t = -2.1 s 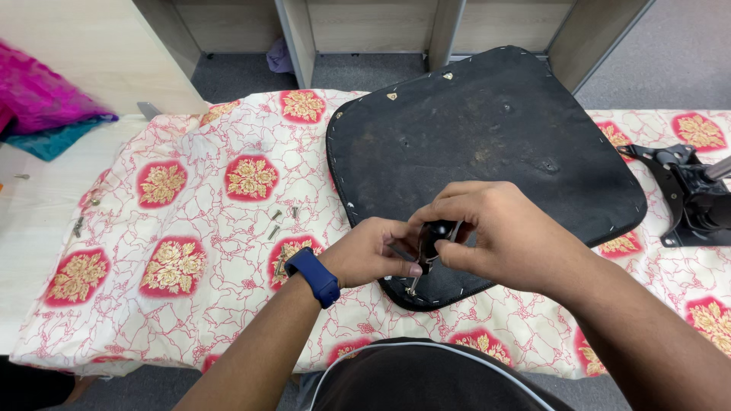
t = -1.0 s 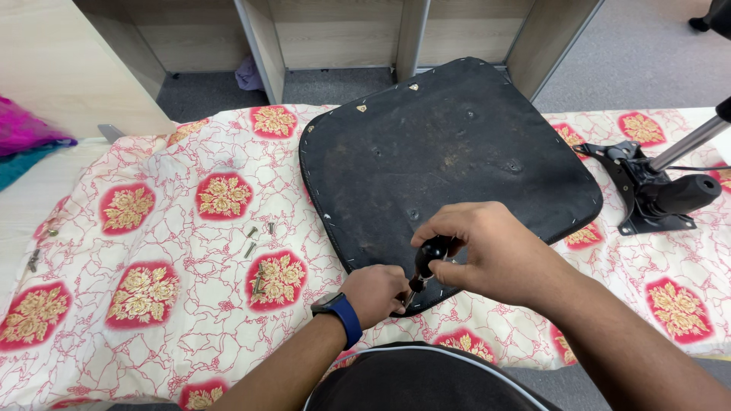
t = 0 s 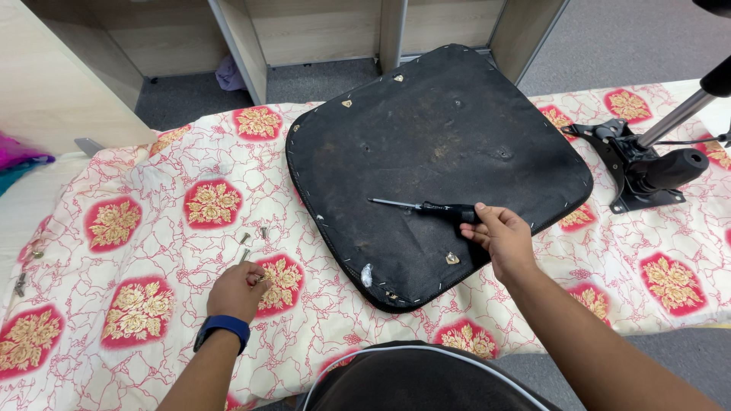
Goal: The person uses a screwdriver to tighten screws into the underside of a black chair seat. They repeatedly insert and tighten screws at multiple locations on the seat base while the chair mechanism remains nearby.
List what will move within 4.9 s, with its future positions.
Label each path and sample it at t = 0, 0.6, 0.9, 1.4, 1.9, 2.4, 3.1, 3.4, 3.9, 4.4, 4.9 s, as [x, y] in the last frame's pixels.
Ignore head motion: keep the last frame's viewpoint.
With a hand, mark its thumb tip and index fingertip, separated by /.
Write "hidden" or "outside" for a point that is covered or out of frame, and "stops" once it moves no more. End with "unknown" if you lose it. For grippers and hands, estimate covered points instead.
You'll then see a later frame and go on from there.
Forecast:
black-handled screwdriver: [434, 209] [430, 210] [431, 212] [429, 213] [433, 216] [426, 216] [504, 202] [503, 190] [488, 196] [482, 198] [493, 209]
left hand: [269, 285]/[260, 275] [259, 270]/[254, 258] [260, 271]/[253, 254] [346, 237]/[320, 233] [361, 253]/[335, 235] [358, 242]/[317, 211] [435, 259]/[427, 227] [447, 274]/[446, 257] [442, 260]/[439, 257] stops
right hand: [481, 205]/[477, 212] [472, 211]/[473, 214] [472, 213]/[471, 215] [473, 211]/[472, 217] [479, 223]/[475, 224] [476, 209]/[467, 218] [562, 165]/[541, 182] [554, 149]/[541, 162] [484, 188]/[506, 163] [475, 201]/[485, 171] [490, 205]/[492, 176]

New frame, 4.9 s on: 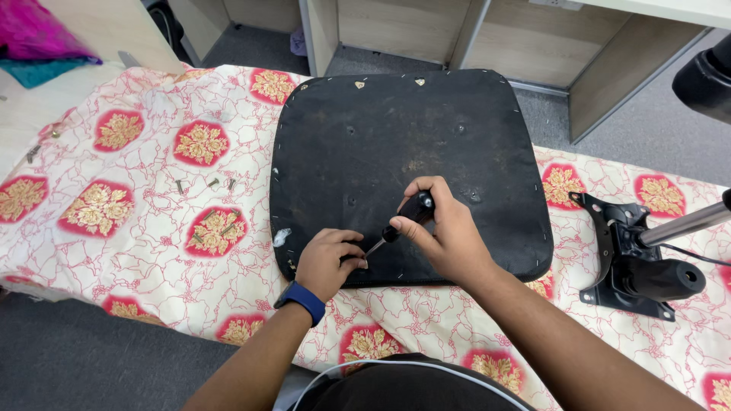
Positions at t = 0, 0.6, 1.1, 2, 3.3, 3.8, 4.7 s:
black-handled screwdriver: [397, 226] [389, 222] [393, 221] [384, 225] [357, 212] [368, 215] [367, 209]
small metal screw: [263, 261] [263, 261] [263, 261] [263, 261] hidden hidden [347, 251]
left hand: [362, 264]/[360, 256] [363, 265]/[361, 256] [359, 265]/[362, 253] [359, 262]/[365, 256] [365, 257]/[362, 249] [365, 266]/[357, 254] [363, 245]/[372, 238]
right hand: [394, 220]/[410, 194] [379, 219]/[402, 192] [383, 220]/[407, 196] [366, 229]/[392, 205] [336, 220]/[361, 198] [344, 220]/[374, 202] [322, 208]/[363, 172]

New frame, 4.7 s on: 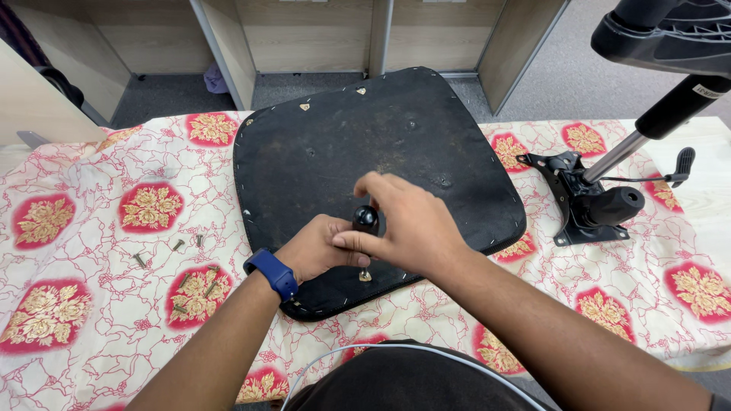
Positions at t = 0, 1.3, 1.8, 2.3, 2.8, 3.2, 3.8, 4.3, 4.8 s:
left hand: [365, 262]/[371, 253] [371, 262]/[371, 240] [365, 256]/[370, 230] [364, 246]/[376, 222] [371, 253]/[382, 230] [373, 257]/[378, 235] [370, 253]/[378, 235] [367, 249]/[374, 232] [365, 248]/[372, 232]
right hand: [330, 238]/[360, 192] [358, 236]/[377, 218] [361, 232]/[345, 225] [371, 224]/[363, 208] [375, 221]/[365, 205] [365, 220]/[371, 199] [362, 221]/[365, 206] [367, 220]/[365, 198] [365, 216]/[361, 194]

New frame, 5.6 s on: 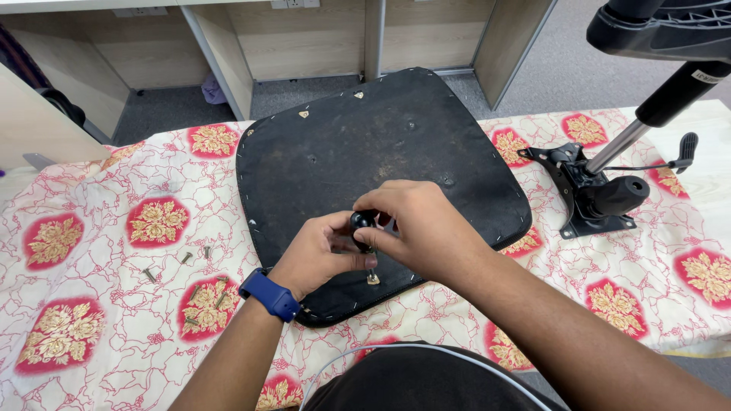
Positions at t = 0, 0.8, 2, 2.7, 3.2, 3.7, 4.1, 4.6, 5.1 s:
left hand: [372, 257]/[377, 230] [373, 246]/[375, 217] [364, 245]/[376, 210] [361, 251]/[372, 222] [366, 244]/[371, 212] [371, 255]/[373, 219] [367, 254]/[374, 219] [364, 256]/[376, 224] [369, 257]/[375, 227]

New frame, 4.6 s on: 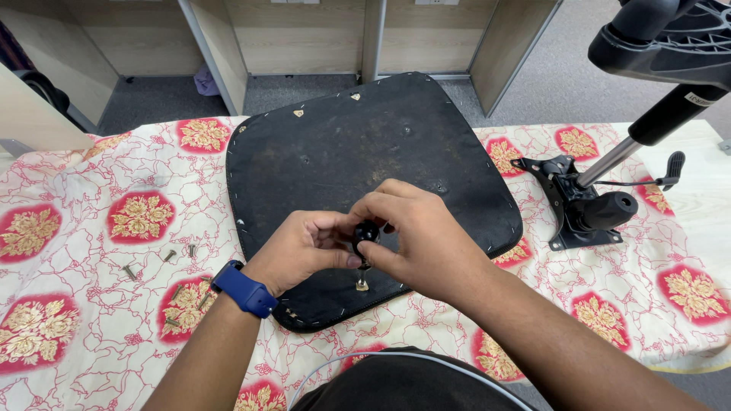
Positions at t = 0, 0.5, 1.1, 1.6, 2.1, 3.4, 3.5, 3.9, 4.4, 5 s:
black-handled screwdriver: [364, 242] [362, 236] [360, 237] [360, 240] [357, 234] [368, 233] [369, 235] [364, 234] [362, 227] [365, 226]
small metal screw: [362, 283] [359, 280] [366, 282] [365, 284] [367, 286] [367, 282] [372, 281] [371, 280] [376, 277] [371, 282]
right hand: [357, 250]/[352, 222] [358, 246]/[367, 217] [356, 246]/[355, 217] [356, 248]/[345, 225] [352, 247]/[357, 216] [368, 233]/[358, 217] [368, 234]/[357, 215] [366, 235]/[351, 213] [362, 233]/[362, 200] [361, 222]/[348, 204]

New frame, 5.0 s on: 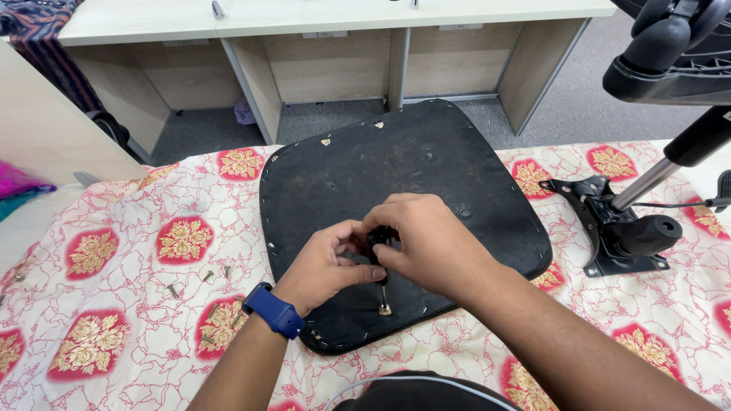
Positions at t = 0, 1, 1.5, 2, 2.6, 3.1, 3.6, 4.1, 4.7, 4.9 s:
black-handled screwdriver: [379, 251] [375, 255] [377, 256] [379, 252] [378, 256] [382, 257] [382, 258] [376, 267] [383, 273] [382, 272]
small metal screw: [384, 307] [378, 305] [379, 309] [377, 309] [378, 309] [379, 314] [378, 315] [375, 319] [381, 317] [380, 315]
left hand: [379, 272]/[382, 240] [378, 277]/[386, 252] [380, 279]/[387, 246] [380, 279]/[382, 252] [383, 282]/[386, 256] [382, 279]/[382, 255] [384, 280]/[384, 250] [382, 289]/[384, 245] [392, 297]/[388, 252] [390, 301]/[390, 243]
right hand: [374, 248]/[362, 231] [370, 273]/[362, 245] [372, 256]/[373, 239] [374, 256]/[364, 238] [375, 264]/[362, 246] [377, 266]/[365, 240] [377, 271]/[371, 233] [367, 279]/[364, 244] [381, 283]/[366, 259] [387, 282]/[368, 260]

